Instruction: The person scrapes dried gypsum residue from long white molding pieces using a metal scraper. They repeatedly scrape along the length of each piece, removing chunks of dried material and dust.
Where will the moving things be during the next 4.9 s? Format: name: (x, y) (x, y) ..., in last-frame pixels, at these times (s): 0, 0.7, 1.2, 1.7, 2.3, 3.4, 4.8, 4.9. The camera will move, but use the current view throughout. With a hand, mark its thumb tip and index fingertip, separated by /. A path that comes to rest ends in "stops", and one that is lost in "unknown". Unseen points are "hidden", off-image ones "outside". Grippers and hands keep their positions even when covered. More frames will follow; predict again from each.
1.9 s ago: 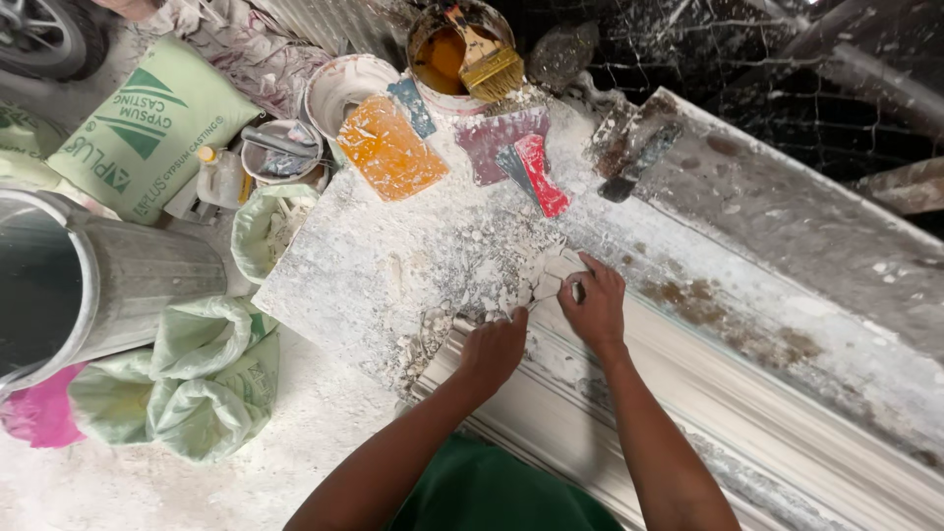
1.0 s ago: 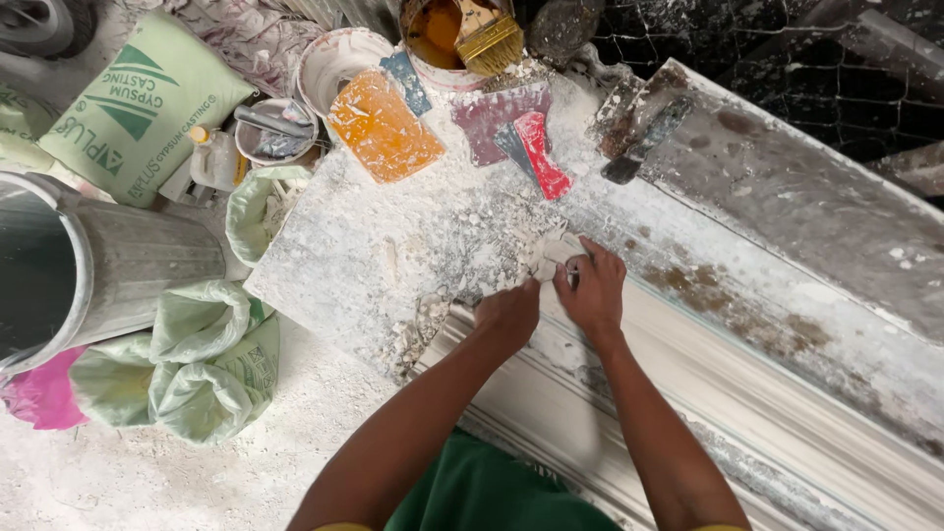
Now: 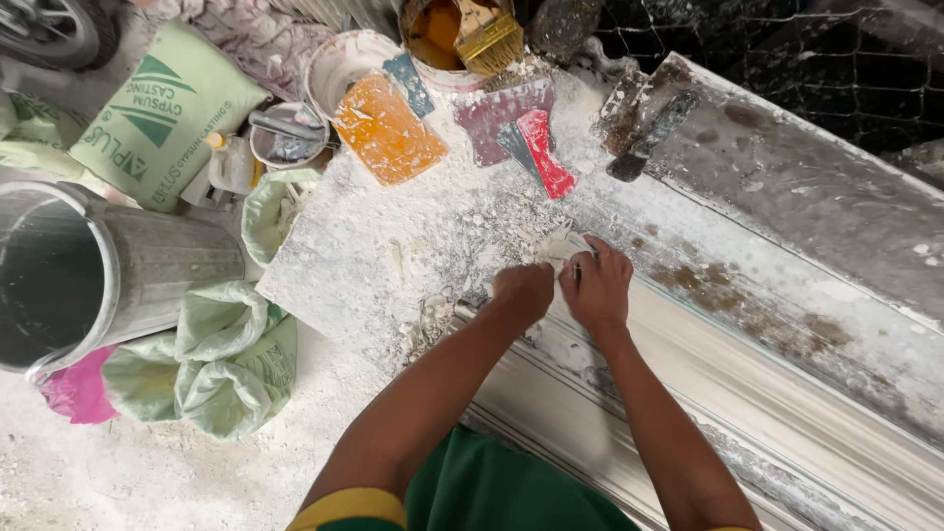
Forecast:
left hand: (535, 293)/(535, 280) (523, 294)/(524, 283) (532, 276)/(532, 269) (522, 287)/(522, 279) (527, 285)/(526, 273) (529, 285)/(528, 268) (519, 309)/(529, 279) (522, 307)/(529, 277)
right hand: (566, 269)/(575, 266) (558, 260)/(567, 258) (566, 259)/(570, 256) (564, 254)/(569, 250) (564, 251)/(572, 247) (561, 249)/(570, 252) (573, 262)/(574, 237) (571, 241)/(573, 223)

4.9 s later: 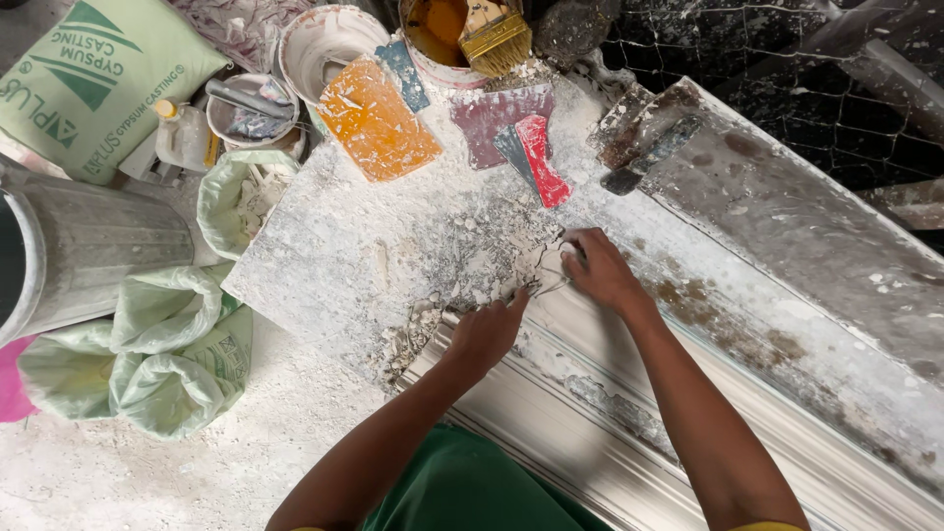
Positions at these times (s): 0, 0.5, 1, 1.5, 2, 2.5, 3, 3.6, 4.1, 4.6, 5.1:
metal scraper: (525, 292) (532, 288) (534, 275) (534, 273) (538, 281) (547, 271) (538, 273) (498, 259) (516, 246) (552, 247) (543, 245)
left hand: (510, 318)/(518, 288) (523, 311)/(525, 297) (530, 295)/(528, 289) (530, 296)/(530, 285) (531, 295)/(529, 283) (539, 301)/(536, 280) (525, 299)/(522, 279) (510, 278)/(505, 274) (520, 263)/(509, 245) (561, 276)/(541, 271) (558, 267)/(544, 264)
right hand: (563, 254)/(565, 236) (567, 256)/(566, 245) (560, 257)/(566, 240) (568, 270)/(570, 268) (563, 262)/(567, 268) (567, 264)/(571, 268) (558, 269)/(567, 277) (559, 291)/(565, 290) (555, 286)/(559, 266) (565, 282)/(565, 270) (560, 284)/(573, 275)

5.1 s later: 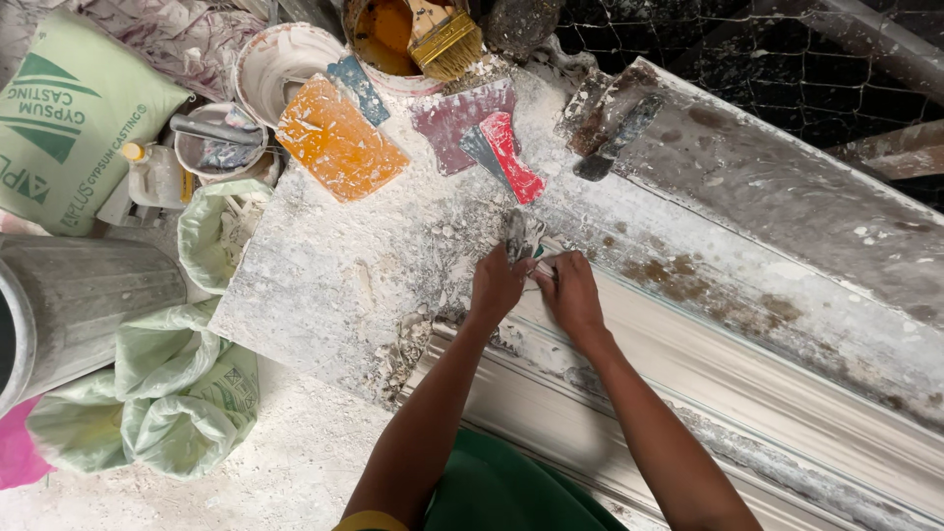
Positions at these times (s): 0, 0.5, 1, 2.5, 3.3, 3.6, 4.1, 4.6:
metal scraper: (515, 239) (524, 241) (523, 233) (530, 246) (632, 273) (626, 308) (569, 275) (634, 318)
left hand: (532, 260)/(518, 258) (534, 260)/(519, 256) (530, 256)/(515, 247) (520, 268)/(514, 262) (627, 286)/(626, 290) (591, 302)/(588, 270) (543, 286)/(543, 261) (658, 362)/(654, 344)
right hand: (536, 277)/(548, 266) (554, 241)/(567, 225) (525, 282)/(538, 291) (552, 304)/(560, 310) (592, 344)/(621, 302) (630, 332)/(635, 298) (585, 297)/(580, 266) (627, 371)/(640, 336)

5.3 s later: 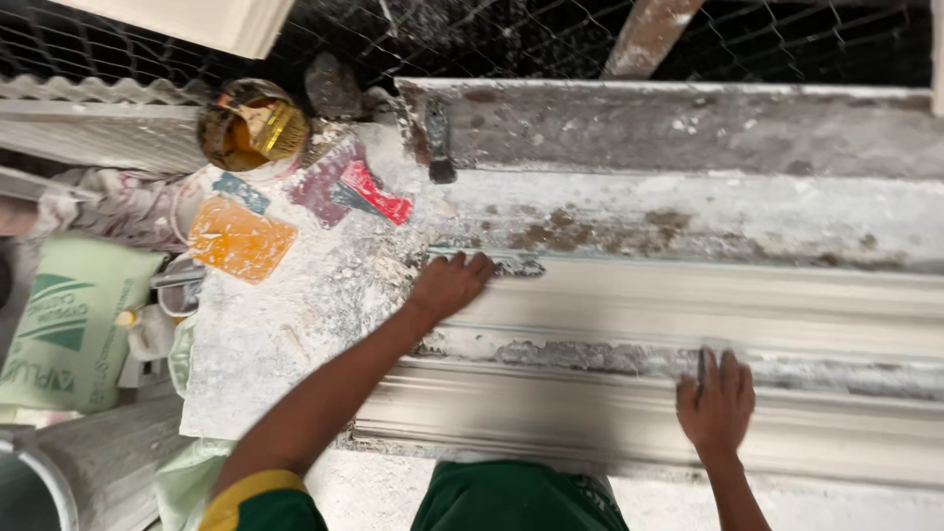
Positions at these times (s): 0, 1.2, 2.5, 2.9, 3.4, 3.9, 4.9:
metal scraper: (509, 267) (837, 277) outside outside outside outside outside
left hand: (472, 280)/(481, 267) (804, 264)/(788, 267) outside outside outside outside outside
right hand: (689, 377)/(708, 350) (656, 384)/(675, 354) outside outside outside outside (913, 430)/(932, 433)

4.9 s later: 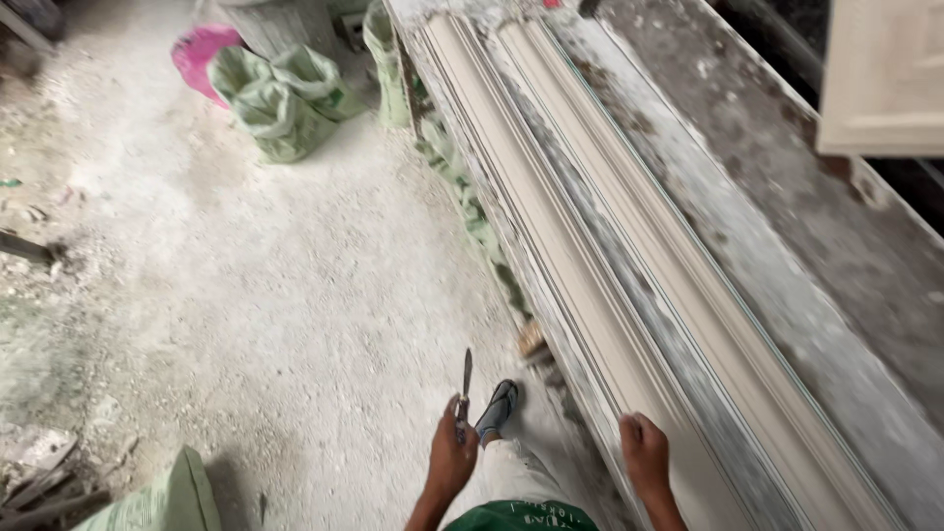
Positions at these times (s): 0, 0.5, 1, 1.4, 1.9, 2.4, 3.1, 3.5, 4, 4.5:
metal scraper: (465, 389) (449, 230) (526, 100) (518, 79) (516, 83) (503, 93) (512, 86) (520, 100) (568, 184) (566, 171)
left hand: (467, 427)/(453, 396) (457, 257)/(442, 232) (536, 127)/(522, 107) (534, 110)/(524, 94) (527, 97)/(514, 74) (488, 106)/(487, 100) (490, 70)/(505, 85) (503, 86)/(512, 100) (551, 171)/(551, 178) (549, 151)/(552, 161)
right hand: (624, 416)/(632, 440) (592, 216)/(602, 201) (600, 209)/(632, 200) (602, 223)/(633, 218) (598, 228)/(630, 223) (598, 224)/(625, 224) (544, 276)/(577, 332) (536, 259)/(567, 319) (527, 251)/(563, 308) (524, 239)/(559, 288)

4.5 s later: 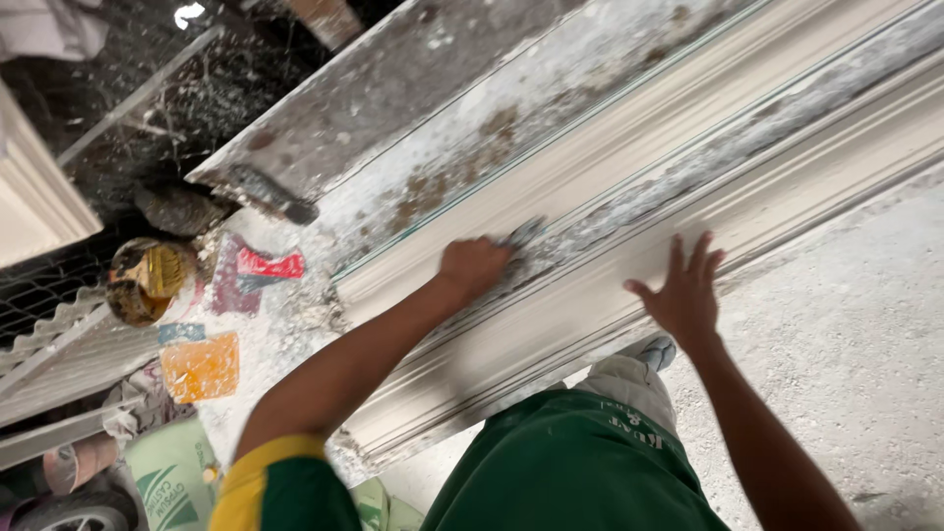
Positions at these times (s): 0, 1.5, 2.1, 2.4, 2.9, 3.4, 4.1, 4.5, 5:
metal scraper: (519, 236) outside outside outside outside outside outside outside outside
left hand: (495, 262)/(501, 256) (929, 2)/outside outside outside outside outside outside outside outside
right hand: (624, 282)/(683, 230) outside outside outside outside outside outside outside outside

